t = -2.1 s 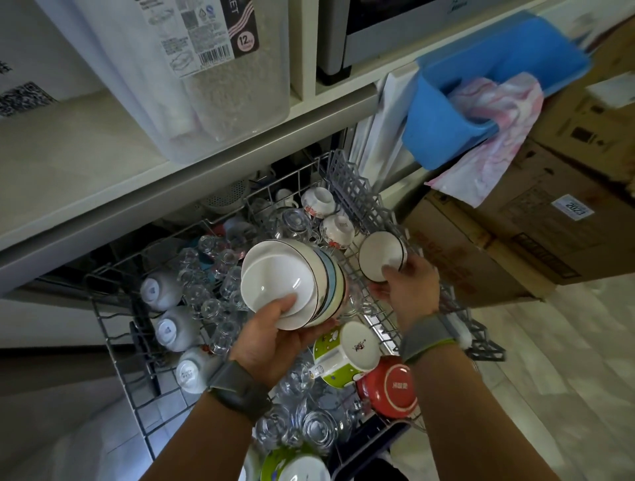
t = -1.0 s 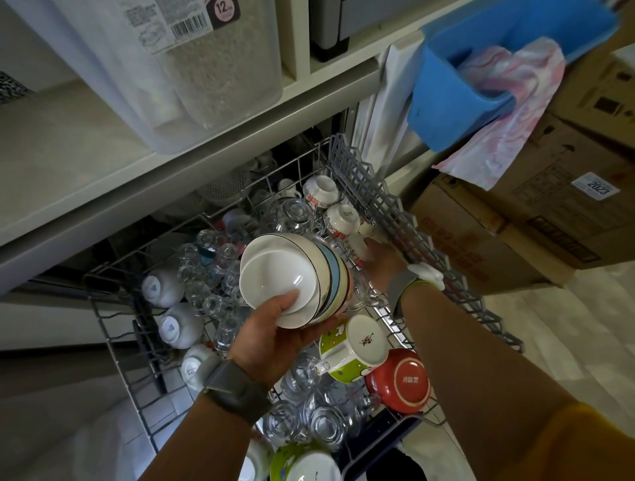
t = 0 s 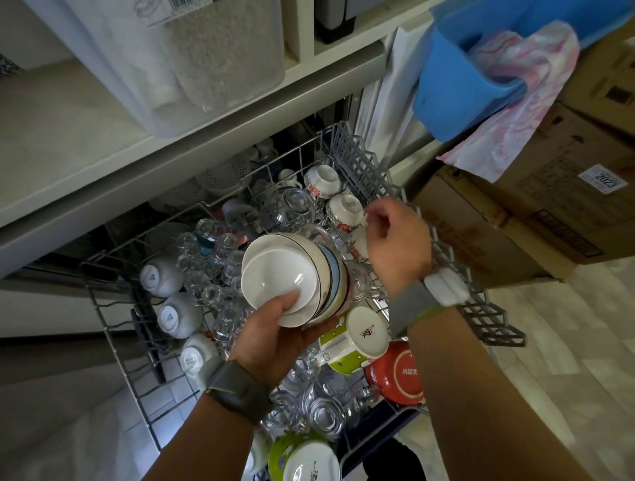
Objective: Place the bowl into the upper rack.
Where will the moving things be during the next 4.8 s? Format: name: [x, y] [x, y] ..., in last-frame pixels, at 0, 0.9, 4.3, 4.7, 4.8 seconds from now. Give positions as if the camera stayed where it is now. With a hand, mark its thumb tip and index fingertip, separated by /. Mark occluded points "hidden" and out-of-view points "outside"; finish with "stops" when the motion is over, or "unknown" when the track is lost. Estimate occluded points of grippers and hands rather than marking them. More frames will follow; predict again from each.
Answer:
small plain white bowl: [279, 279] [363, 217] [392, 275] stops
pink floral bowl: [348, 288] [361, 295] hidden hidden hidden
white bowl with orange print: [299, 274] [285, 287] hidden hidden hidden
left hand: [305, 294]/[310, 279] [323, 311]/[326, 287] unknown
right hand: [376, 215]/[370, 208] [390, 196]/[381, 184] [399, 295]/[391, 289] [386, 288]/[385, 289] [386, 286]/[384, 287]

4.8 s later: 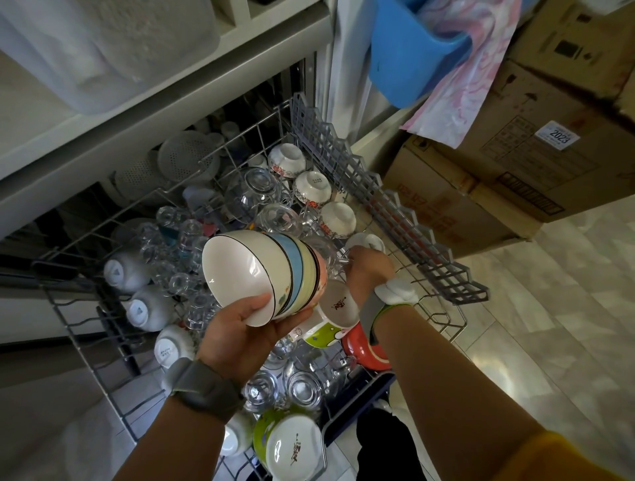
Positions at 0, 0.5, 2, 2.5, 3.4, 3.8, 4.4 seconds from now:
pink floral bowl: hidden [333, 281] [408, 301] [410, 295] [186, 339] [150, 446] [148, 435]
pale green ribbed bowl: hidden [321, 279] [351, 284] [358, 285] [138, 297] [87, 324] [119, 344]
blue bowl: hidden [309, 271] [339, 270] [348, 274] [131, 281] [87, 312] [122, 331]
white bowl with orange print: hidden [258, 279] [286, 274] [296, 275] [53, 295] [13, 331] [58, 345]
right hand: [355, 259]/[355, 260] [361, 273]/[355, 254] [384, 304]/[413, 278] [378, 306]/[413, 291] [206, 351]/[224, 282] [222, 430]/[179, 415] [188, 412]/[184, 405]

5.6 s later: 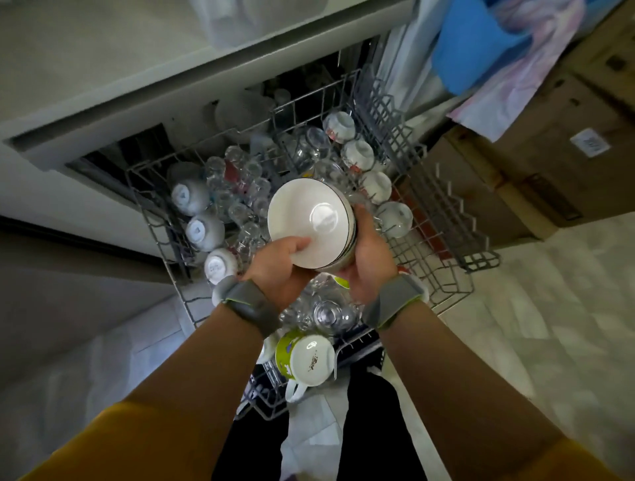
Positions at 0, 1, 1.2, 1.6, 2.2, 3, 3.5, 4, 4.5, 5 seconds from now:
pale green ribbed bowl: [349, 248] [261, 343] [260, 339] [265, 335] [263, 347] stops
blue bowl: [352, 236] [248, 232] [253, 239] [264, 238] [310, 238] [303, 219] [301, 220] [295, 233] stops
white bowl with orange print: [309, 223] [189, 223] [196, 228] [208, 231] [265, 223] [267, 149] [260, 145] [278, 127] [259, 118] [247, 144]
left hand: [308, 243]/[315, 234] [218, 243]/[220, 229] [219, 250]/[223, 238] [228, 253]/[231, 241] [275, 242]/[278, 239] [249, 138]/[242, 143] [243, 132]/[236, 143] [258, 147]/[265, 152] [223, 146]/[230, 148] [227, 181]/[234, 173]
right hand: [350, 200]/[326, 212] [258, 368]/[252, 371] [248, 370]/[251, 373] [251, 378]/[251, 377] [313, 209]/[294, 217] [284, 231]/[316, 203] [285, 224]/[317, 207] [307, 120]/[294, 133] [265, 149]/[284, 123] [252, 179]/[275, 141]

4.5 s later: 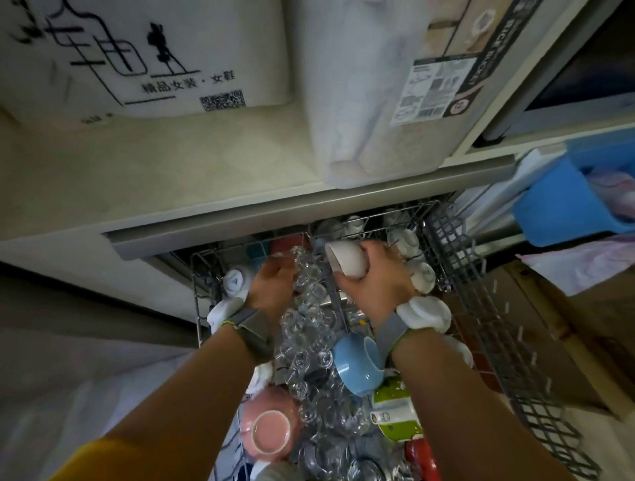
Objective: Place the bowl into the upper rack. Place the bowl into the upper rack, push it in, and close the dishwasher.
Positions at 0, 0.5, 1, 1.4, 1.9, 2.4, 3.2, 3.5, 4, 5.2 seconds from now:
white bowl with orange print: [347, 259] [328, 266] [321, 268] [305, 270] stops
left hand: [292, 258]/[298, 259] [286, 292]/[296, 287] [284, 317]/[293, 311] [389, 409]/[402, 412] unknown
right hand: [335, 272]/[357, 246] [309, 288]/[340, 255] [312, 290]/[329, 258] [385, 421]/[392, 399] unknown

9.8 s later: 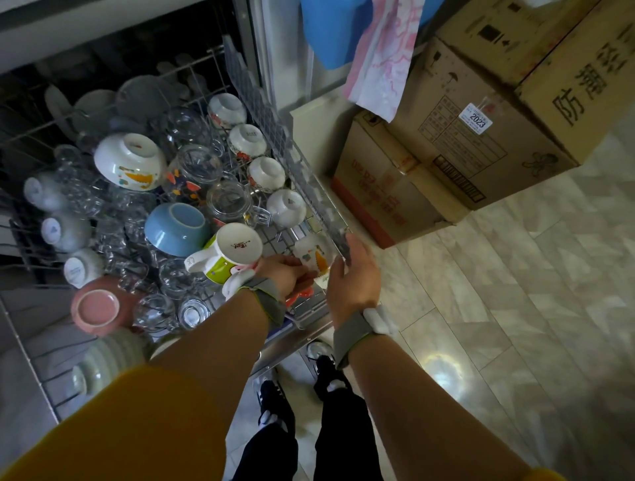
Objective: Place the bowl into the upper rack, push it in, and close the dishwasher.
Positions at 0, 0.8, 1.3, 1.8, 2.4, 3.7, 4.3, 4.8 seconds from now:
gray folding cup shelf: [319, 203] [295, 206] [299, 232] stops
gray folding cup shelf: [256, 97] [256, 97] [243, 106] [231, 113] [227, 101] [228, 122] stops
gray wire dishwasher rack: [171, 233] [171, 233] [171, 233] [171, 233] [171, 233] [171, 233] [186, 233] [170, 204]
left hand: [303, 270]/[303, 261] [276, 240]/[283, 249] [239, 198]/[243, 200] [222, 210]/[228, 207] [217, 223]/[226, 213] [211, 379]/[216, 355] [215, 345]/[220, 338] [198, 315]/[197, 310]
right hand: [334, 260]/[341, 232] [318, 202]/[326, 167] unknown

